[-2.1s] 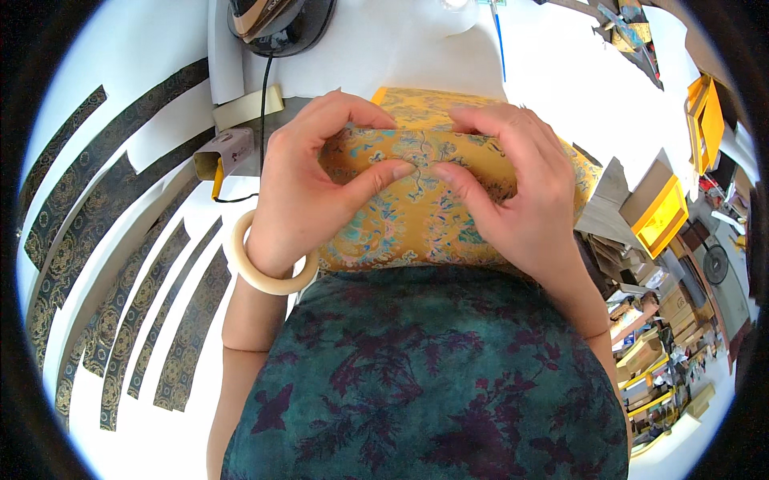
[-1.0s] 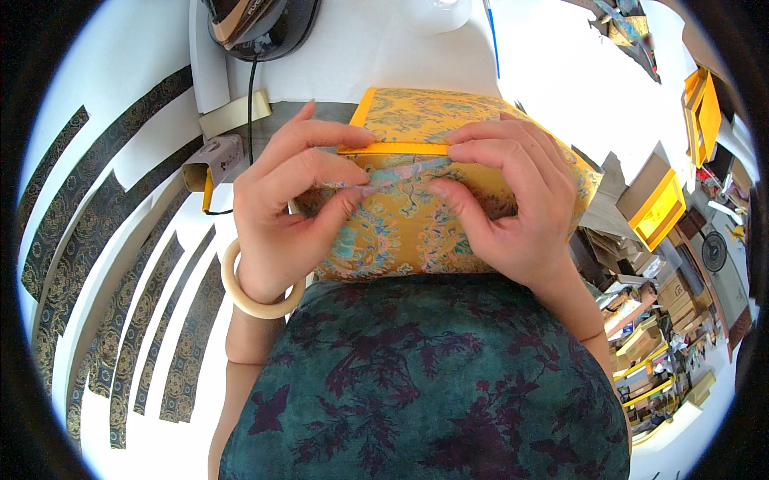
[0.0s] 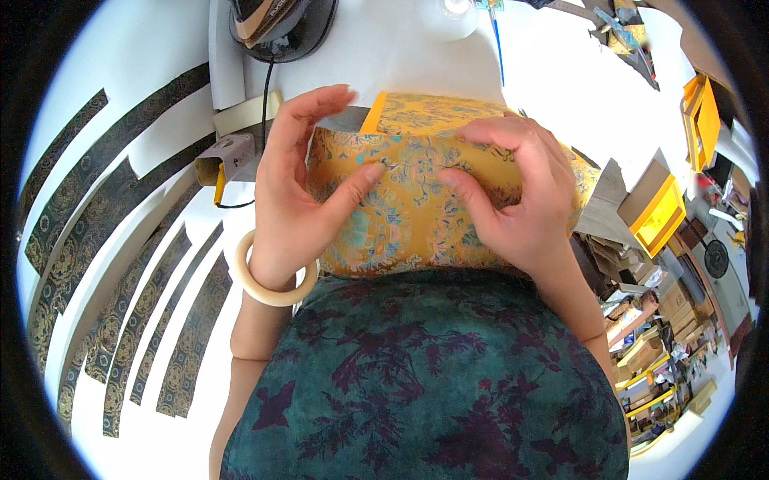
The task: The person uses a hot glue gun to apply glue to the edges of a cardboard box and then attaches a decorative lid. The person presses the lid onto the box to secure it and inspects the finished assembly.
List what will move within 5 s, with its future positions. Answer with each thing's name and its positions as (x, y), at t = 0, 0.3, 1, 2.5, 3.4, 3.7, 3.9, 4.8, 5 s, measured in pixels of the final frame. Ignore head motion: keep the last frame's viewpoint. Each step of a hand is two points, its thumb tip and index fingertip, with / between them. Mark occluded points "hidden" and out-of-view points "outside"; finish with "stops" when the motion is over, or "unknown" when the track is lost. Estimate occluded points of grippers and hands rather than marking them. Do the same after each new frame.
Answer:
yellow floral brocade fabric sheet: (418, 202) (453, 216) (473, 210) (473, 197) (467, 209) (468, 209) (466, 213) stops
yellow brocade-covered lidded box: (427, 115) (430, 115) hidden hidden (487, 138) (473, 100) (469, 95) (471, 136) (470, 139)
left hand: (369, 165)/(342, 93) (420, 212)/(448, 160) (463, 225)/(474, 149) (467, 235)/(474, 167) (475, 242)/(476, 170) (476, 243)/(478, 172) stops
right hand: (451, 170)/(475, 139) (454, 161)/(477, 132) (508, 177)/(522, 137) (519, 119)/(511, 109) (515, 191)/(521, 136) (518, 152)/(525, 89) (516, 138)/(526, 69) (515, 168)/(525, 128) (516, 168)/(524, 131)

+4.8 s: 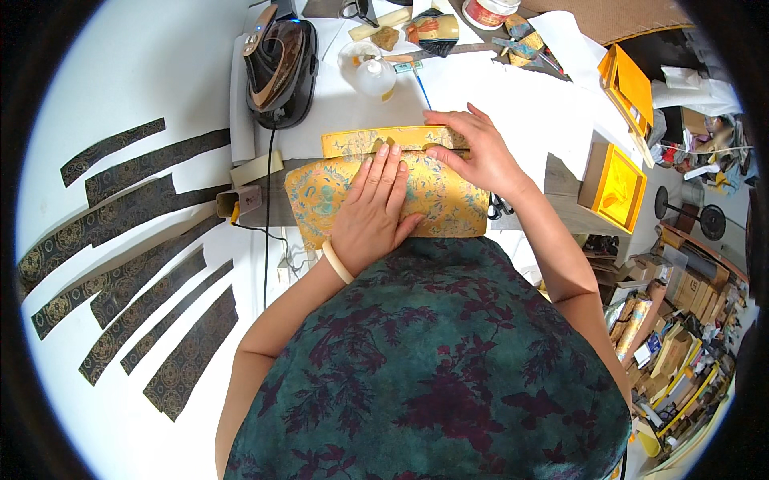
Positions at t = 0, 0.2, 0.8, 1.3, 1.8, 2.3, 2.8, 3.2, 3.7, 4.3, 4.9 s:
right hand: (429, 152)/(428, 125) (429, 151)/(427, 127) (439, 150)/(433, 118) (466, 157)/(459, 164) (485, 141)/(476, 145) (483, 145)/(486, 151) (482, 144)/(480, 139) (460, 160)/(466, 151) (440, 191)/(447, 144) (436, 217)/(430, 150) (436, 220)/(429, 149)

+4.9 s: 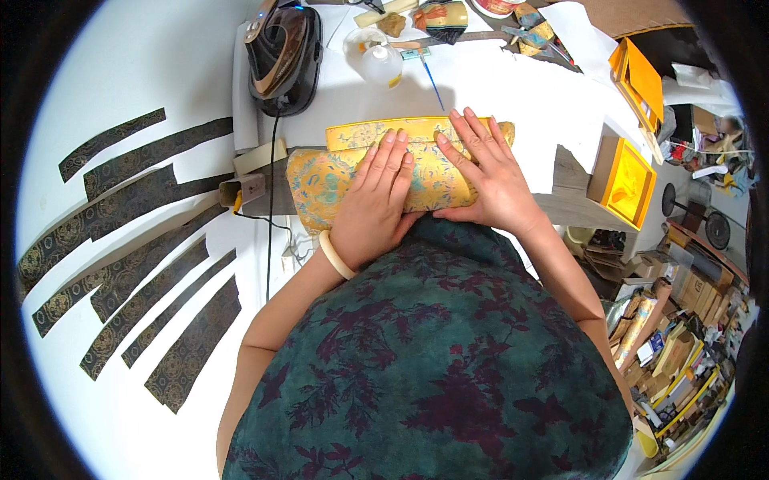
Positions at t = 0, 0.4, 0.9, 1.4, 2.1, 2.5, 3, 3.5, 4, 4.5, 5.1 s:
left hand: (421, 212)/(411, 154) (425, 214)/(410, 155) (420, 209)/(404, 163) (407, 215)/(403, 163) (356, 154)/(326, 136) (344, 153)/(331, 145) (347, 152)/(334, 127) (342, 152)/(334, 128) (335, 153)/(334, 152) (324, 155)/(335, 154) (322, 154)/(337, 151)

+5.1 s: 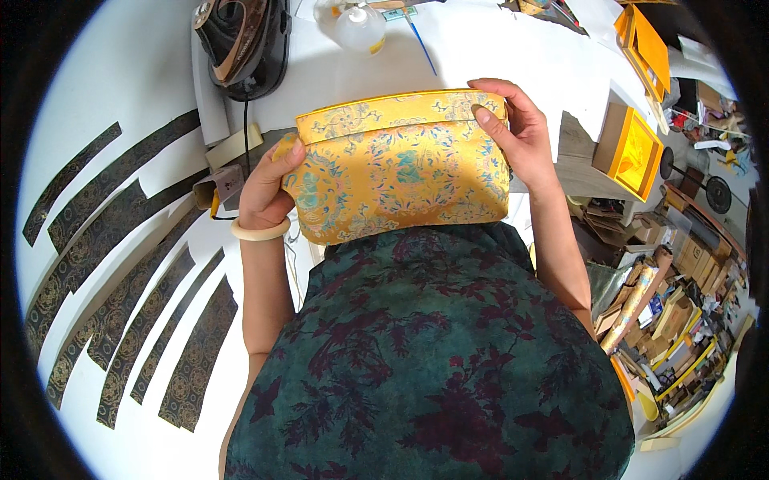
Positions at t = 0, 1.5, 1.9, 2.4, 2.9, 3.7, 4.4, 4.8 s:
left hand: (297, 144)/(315, 136) (263, 141)/(235, 119) (408, 184)/(408, 123) (419, 193)/(411, 120) (415, 194)/(409, 121) unknown
right hand: (474, 114)/(473, 87) (471, 114)/(473, 90) (469, 112)/(471, 88) (476, 111)/(470, 83) (507, 116)/(499, 89) (524, 110)/(539, 85) (471, 121)/(472, 101) (470, 114)/(473, 98)

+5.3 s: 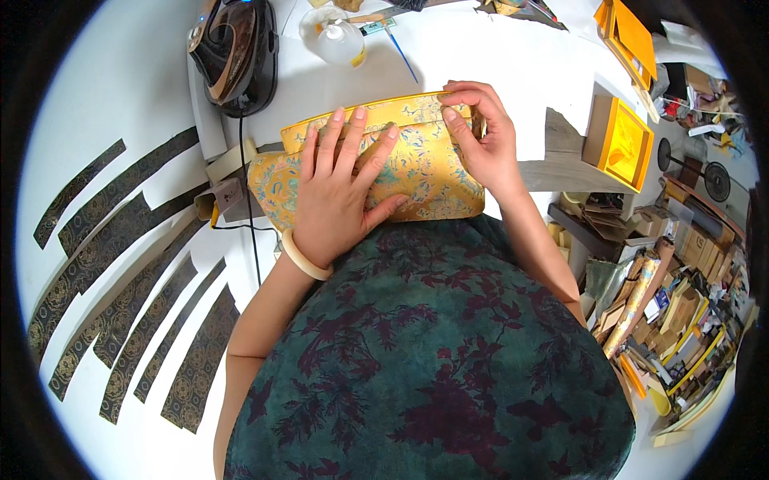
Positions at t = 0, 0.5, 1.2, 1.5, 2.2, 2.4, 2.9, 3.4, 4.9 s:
yellow brocade-covered lidded box: (377, 114) (377, 113) (378, 112) (378, 112) (380, 113) (379, 115) (365, 120) stops
left hand: (401, 197)/(395, 129) (405, 196)/(398, 129) (406, 195)/(398, 128) (406, 194)/(399, 128) (405, 195)/(397, 128) (404, 194)/(395, 128) (283, 149)/(256, 125) (288, 167)/(287, 146) (379, 206)/(370, 154)
right hand: (446, 112)/(443, 101) (470, 100)/(468, 80) (475, 99)/(477, 86) (475, 102)/(476, 91) (440, 132)/(445, 99) (439, 129)/(441, 95) (410, 126)/(403, 97) stops

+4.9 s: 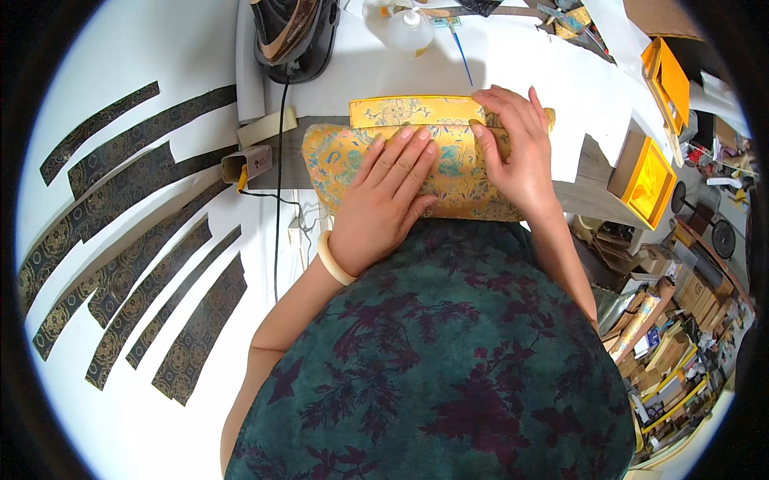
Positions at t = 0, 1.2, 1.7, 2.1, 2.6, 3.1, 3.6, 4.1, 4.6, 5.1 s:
yellow floral brocade fabric sheet: (435, 172) (434, 171) (443, 170) (446, 164) stops
yellow brocade-covered lidded box: (430, 112) (431, 111) (439, 109) (442, 107) stops
left hand: (429, 198)/(433, 145) (404, 187)/(395, 139) (446, 195)/(446, 115) (442, 206)/(447, 118) (439, 202)/(436, 126) (439, 202)/(447, 130) (438, 202)/(461, 134) (441, 201)/(453, 127) stops

